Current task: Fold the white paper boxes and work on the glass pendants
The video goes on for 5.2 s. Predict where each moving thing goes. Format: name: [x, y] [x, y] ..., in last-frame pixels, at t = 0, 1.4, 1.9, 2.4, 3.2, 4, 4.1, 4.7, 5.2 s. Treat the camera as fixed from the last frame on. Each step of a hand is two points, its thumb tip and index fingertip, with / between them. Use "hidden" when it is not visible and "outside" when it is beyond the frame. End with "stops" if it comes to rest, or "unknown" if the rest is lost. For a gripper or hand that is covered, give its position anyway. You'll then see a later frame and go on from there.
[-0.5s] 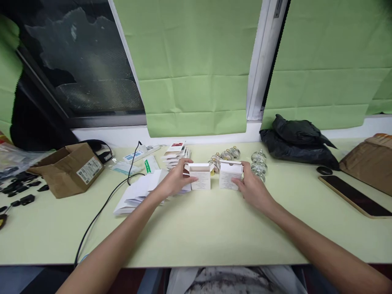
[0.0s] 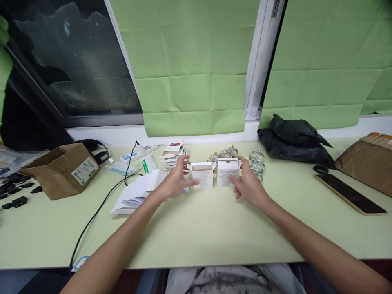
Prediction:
small white paper box: [227, 173] [231, 164] stops
small white paper box: [202, 176] [204, 172] [204, 172] [204, 172] [204, 172] [201, 173] [203, 173] [204, 192] [205, 192]
folded white paper insert: hidden [171, 171] [226, 198] [216, 192] [218, 190] [217, 187] [216, 189] [210, 163] [207, 162]
left hand: [197, 181]/[189, 158] [168, 192]/[166, 141] [219, 217]/[209, 177] [213, 196]/[210, 183] [205, 192]/[206, 180] [196, 173]/[199, 167] [196, 174]/[199, 167] [196, 180]/[200, 170] [197, 180]/[198, 169]
right hand: [232, 177]/[237, 158] [223, 198]/[218, 190] [232, 192]/[225, 194] [227, 195]/[221, 186] [226, 200]/[222, 191] [226, 197]/[220, 181] [225, 199]/[220, 186] [217, 175]/[215, 160] [216, 171]/[214, 163]

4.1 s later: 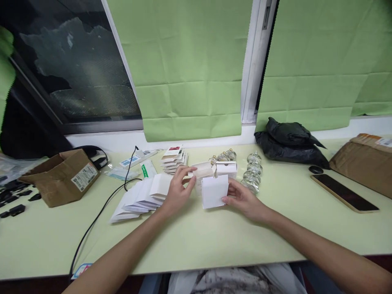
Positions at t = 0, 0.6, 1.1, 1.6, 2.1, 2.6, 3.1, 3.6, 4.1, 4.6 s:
small white paper box: [202, 174] [203, 192] stops
folded white paper insert: [215, 191] [209, 165] [206, 164] [200, 169] [199, 168] [201, 171] [203, 176] [203, 179] stops
left hand: [195, 176]/[198, 170] [195, 183]/[199, 172] [196, 182]/[197, 172] [198, 183]/[197, 174] [196, 183]/[197, 175] [196, 184]/[196, 175] [196, 186]/[188, 169] [196, 187]/[194, 177] [197, 188]/[195, 183] [199, 191]/[194, 185]
right hand: [224, 200]/[219, 188] [216, 177]/[214, 162] [214, 173]/[212, 165] [212, 176]/[209, 168] [209, 175]/[207, 168] [210, 180]/[209, 173] [214, 180]/[213, 168] [214, 183]/[211, 175] [215, 185]/[215, 182] [216, 186]/[214, 185]

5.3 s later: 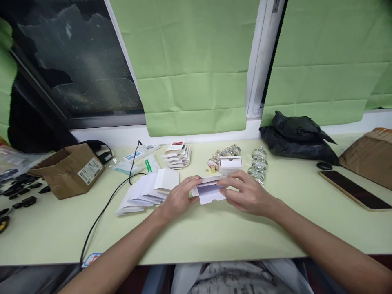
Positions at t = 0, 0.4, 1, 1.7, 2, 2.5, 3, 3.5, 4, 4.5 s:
small white paper box: [210, 189] [209, 187] [211, 191] [216, 179] [213, 183] [207, 189] [210, 185] [215, 186] [211, 180] [212, 189]
folded white paper insert: [211, 194] [209, 188] [210, 177] hidden hidden hidden hidden hidden hidden hidden
left hand: [200, 196]/[202, 181] [203, 195]/[202, 178] [209, 200]/[199, 172] [204, 194]/[204, 182] [202, 193]/[203, 180] [203, 195]/[205, 178] [210, 197]/[209, 183] [212, 196]/[206, 182] [199, 177]/[199, 174] [214, 205]/[210, 182]
right hand: [227, 193]/[224, 196] [227, 191]/[222, 193] [227, 185]/[222, 186] [235, 176]/[229, 179] [232, 184]/[223, 186] [226, 193]/[222, 196] [229, 189]/[222, 190] [233, 173]/[233, 175] [233, 172]/[235, 177] [229, 175]/[231, 181]

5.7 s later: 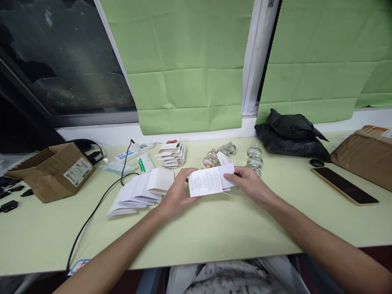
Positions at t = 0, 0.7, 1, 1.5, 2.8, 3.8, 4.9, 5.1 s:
left hand: [202, 193]/[198, 171] [201, 191]/[194, 169] [196, 181]/[202, 176] [205, 196]/[205, 178] [207, 199]/[208, 177] [205, 194]/[204, 179] [198, 191]/[202, 184] [193, 189]/[203, 184]
right hand: [223, 174]/[220, 174] [220, 177]/[217, 176] [223, 180]/[223, 183] [223, 186]/[216, 191] [221, 189]/[212, 186] [220, 184]/[216, 175] [223, 188]/[217, 187] [226, 186]/[217, 186]

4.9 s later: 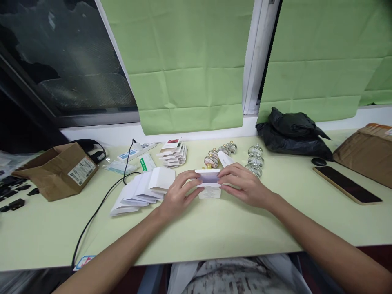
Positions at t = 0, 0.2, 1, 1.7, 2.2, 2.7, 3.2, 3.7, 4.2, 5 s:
small white paper box: [209, 185] [209, 185] [210, 184] [210, 184] [208, 186] [200, 176] [201, 177] [203, 177] [200, 178] [202, 181]
left hand: [199, 190]/[203, 183] [194, 188]/[204, 183] [203, 191]/[204, 183] [201, 186]/[199, 176] [207, 192]/[201, 174] [200, 179]/[199, 171] [198, 174]/[207, 178] [201, 175]/[208, 178] [203, 187]/[194, 176] [208, 193]/[201, 176]
right hand: [225, 187]/[219, 186] [227, 185]/[218, 185] [220, 190]/[216, 186] [234, 171]/[227, 173] [233, 161]/[230, 158] [223, 188]/[213, 173] [213, 193]/[208, 175] [211, 195]/[207, 177] [216, 189]/[216, 177] [215, 191]/[213, 171]

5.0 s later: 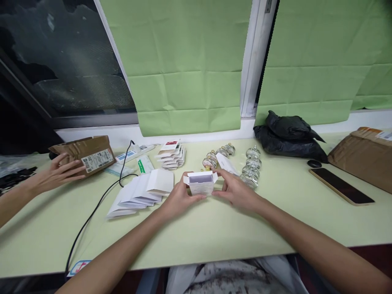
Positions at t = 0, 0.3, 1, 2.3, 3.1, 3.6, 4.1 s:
right hand: [213, 193]/[212, 173] [215, 189]/[216, 175] [222, 189]/[213, 190] [221, 192]/[211, 189] [222, 189]/[209, 185] [219, 185]/[210, 174] [219, 181]/[221, 167]

